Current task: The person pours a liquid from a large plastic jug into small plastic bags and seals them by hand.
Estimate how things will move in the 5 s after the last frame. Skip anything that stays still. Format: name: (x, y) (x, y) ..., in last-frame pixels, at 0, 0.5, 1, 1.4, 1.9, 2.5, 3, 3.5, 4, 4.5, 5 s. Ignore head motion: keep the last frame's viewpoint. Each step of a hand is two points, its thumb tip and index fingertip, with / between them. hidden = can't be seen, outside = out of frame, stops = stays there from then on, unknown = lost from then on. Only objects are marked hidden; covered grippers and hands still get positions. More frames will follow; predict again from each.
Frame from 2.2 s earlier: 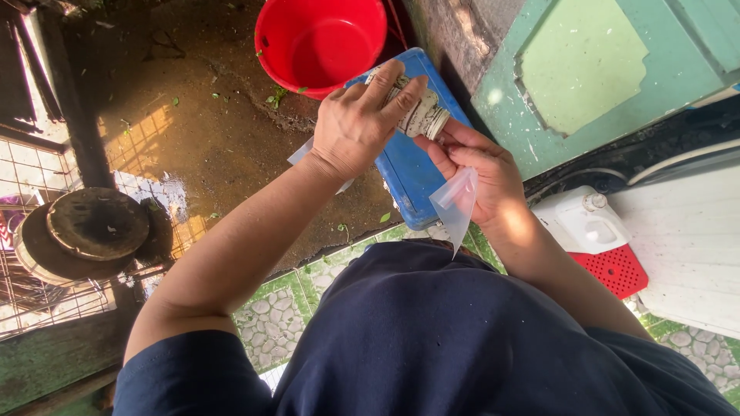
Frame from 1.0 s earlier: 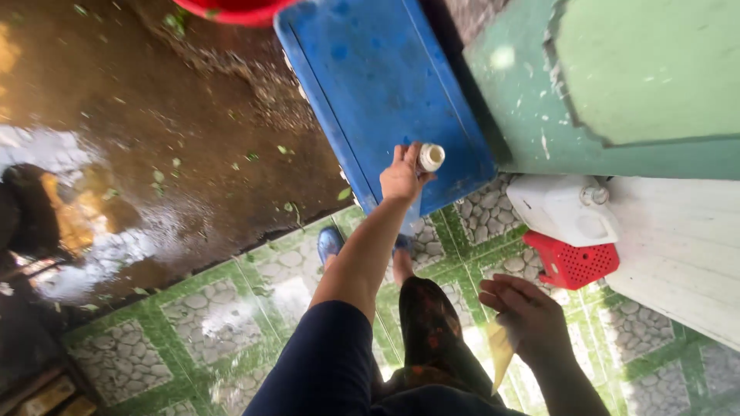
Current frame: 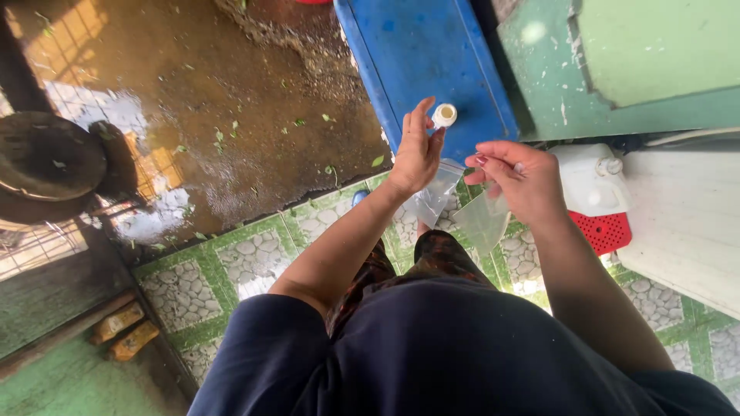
small clear zip bag: (434, 196) (466, 191) (507, 182) (514, 175) (519, 176) (487, 187) (418, 152) (426, 149) (346, 173) (334, 216) (336, 215)
small clear zip bag: (483, 221) (503, 233) (538, 235) (546, 241) (542, 240) (514, 231) (452, 209) (448, 191) (458, 227) (403, 259) (396, 248)
left hand: (440, 131)/(430, 98) (478, 121)/(468, 81) (520, 88)/(507, 49) (523, 86)/(511, 47) (523, 89)/(518, 57) (508, 166)/(502, 151) (425, 176)/(431, 147) (426, 170)/(413, 164) (344, 186)/(335, 189) (333, 225)/(327, 226) (338, 223)/(331, 225)
right hand: (488, 158)/(480, 147) (500, 162)/(486, 143) (549, 146)/(533, 129) (557, 147)/(537, 129) (549, 152)/(553, 88) (503, 163)/(502, 159) (445, 151)/(442, 150) (445, 132)/(443, 137) (443, 179)/(441, 175) (400, 234)/(400, 234) (398, 222)/(401, 221)

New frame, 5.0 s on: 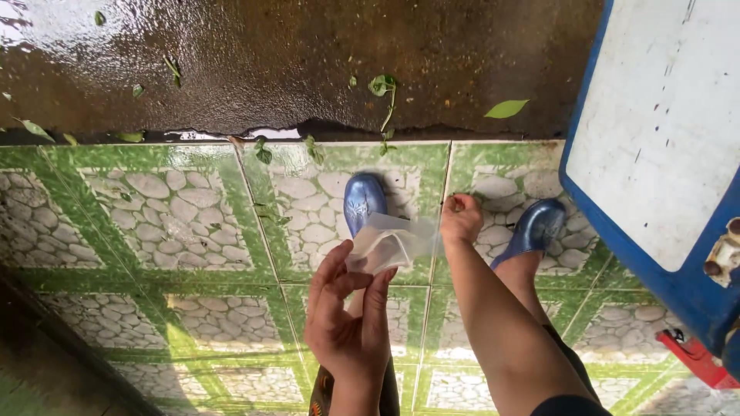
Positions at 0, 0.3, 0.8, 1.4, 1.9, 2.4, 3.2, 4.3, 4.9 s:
small clear zip bag: (387, 245) (390, 244) (418, 247) hidden hidden hidden hidden outside outside
small clear zip bag: (430, 236) (431, 232) (486, 296) outside outside outside (704, 333) (658, 232) (651, 217)
left hand: (388, 272)/(370, 275) (394, 272)/(374, 274) (429, 266)/(417, 269) outside outside outside outside outside outside
right hand: (449, 196)/(456, 194) (451, 200)/(454, 195) (504, 256)/(508, 248) outside outside outside outside outside outside

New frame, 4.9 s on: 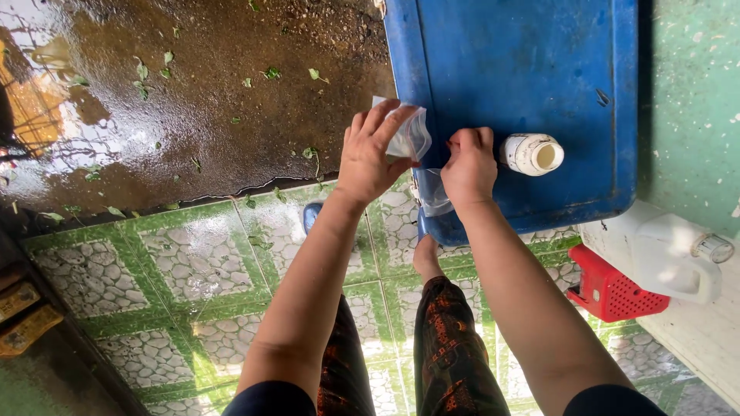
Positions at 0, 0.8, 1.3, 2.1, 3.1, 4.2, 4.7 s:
small clear zip bag: (405, 129) (407, 154) (444, 90) (455, 83) stops
small clear zip bag: (432, 192) (424, 214) (447, 221) (449, 223) (424, 232) (459, 226) (447, 201)
left hand: (415, 168)/(414, 106) (424, 186)/(421, 131) (454, 135)/(474, 83) (445, 222)/(443, 203) (419, 220)/(422, 215) (466, 270)/(469, 241) (447, 210)/(450, 200)
right hand: (452, 144)/(455, 141) (440, 161)/(437, 159) (486, 200)/(495, 187) (475, 233)/(472, 217) (436, 233)/(437, 213) (471, 225)/(462, 216) (525, 175)/(545, 157)

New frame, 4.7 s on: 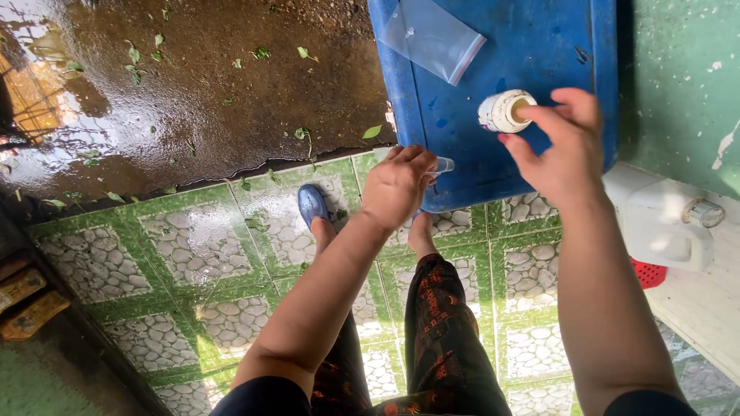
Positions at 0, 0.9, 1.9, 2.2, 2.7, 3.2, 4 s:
small white pill bottle: (505, 112) (498, 142) (468, 193) (464, 176) (452, 175) (454, 168) (449, 181)
small clear zip bag: (432, 166) (444, 164) (430, 203) (424, 217) (414, 215) (409, 213) (395, 216)
left hand: (433, 176)/(435, 166) (430, 167)/(448, 138) (465, 225)/(489, 167) (453, 208)/(465, 144) (442, 203)/(449, 139) (445, 189)/(442, 135) (435, 206)/(434, 155)
right hand: (508, 138)/(526, 117) (504, 166)/(507, 154) (456, 225)/(447, 177) (454, 208)/(442, 158) (445, 215)/(439, 194) (442, 203)/(439, 179) (467, 215)/(459, 192)

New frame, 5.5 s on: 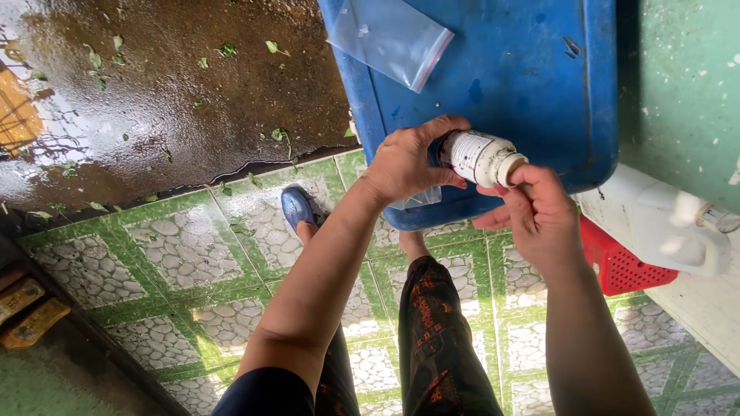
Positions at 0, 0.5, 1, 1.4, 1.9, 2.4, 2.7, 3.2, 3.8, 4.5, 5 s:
small white pill bottle: (482, 159) (499, 120) (496, 115) (496, 115) (496, 115) (496, 115) (496, 115) (496, 115) (496, 115) (472, 117) (658, 376)
small clear zip bag: (419, 198) (449, 174) (321, 205) (293, 192) (265, 175) (253, 163) (236, 142) (193, 91) (222, 112) (311, 193) (416, 272)
left hand: (462, 190)/(466, 125) (486, 157)/(484, 90) (325, 180)/(317, 176) (288, 186)/(279, 175) (272, 187)/(256, 172) (260, 181)/(241, 161) (245, 161)/(221, 141) (219, 130)/(183, 95) (244, 143)/(199, 96) (321, 212)/(295, 158) (431, 269)/(524, 229)
right hand: (508, 189)/(509, 174) (520, 173)/(515, 165) (380, 193)/(370, 183) (324, 73)/(323, 68) (345, 65)/(345, 63) (359, 68)/(358, 65) (272, 90)/(269, 90) (203, 96)/(185, 81) (315, 134)/(312, 112) (458, 123)/(492, 97) outside

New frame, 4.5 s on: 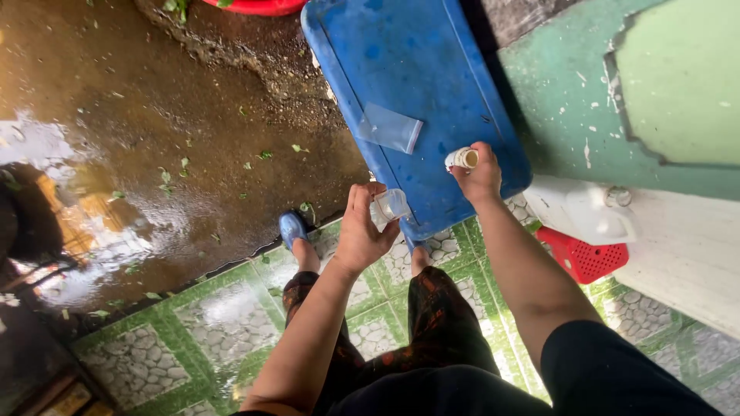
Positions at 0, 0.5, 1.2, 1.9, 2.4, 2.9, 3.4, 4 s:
small white pill bottle: (461, 159) (574, 194) outside outside outside outside outside outside
small clear zip bag: (390, 208) (479, 199) outside outside outside outside outside outside
left hand: (395, 220)/(380, 188) (484, 200)/(516, 163) outside outside outside outside outside outside
right hand: (454, 165)/(472, 144) (554, 220)/(607, 150) unknown

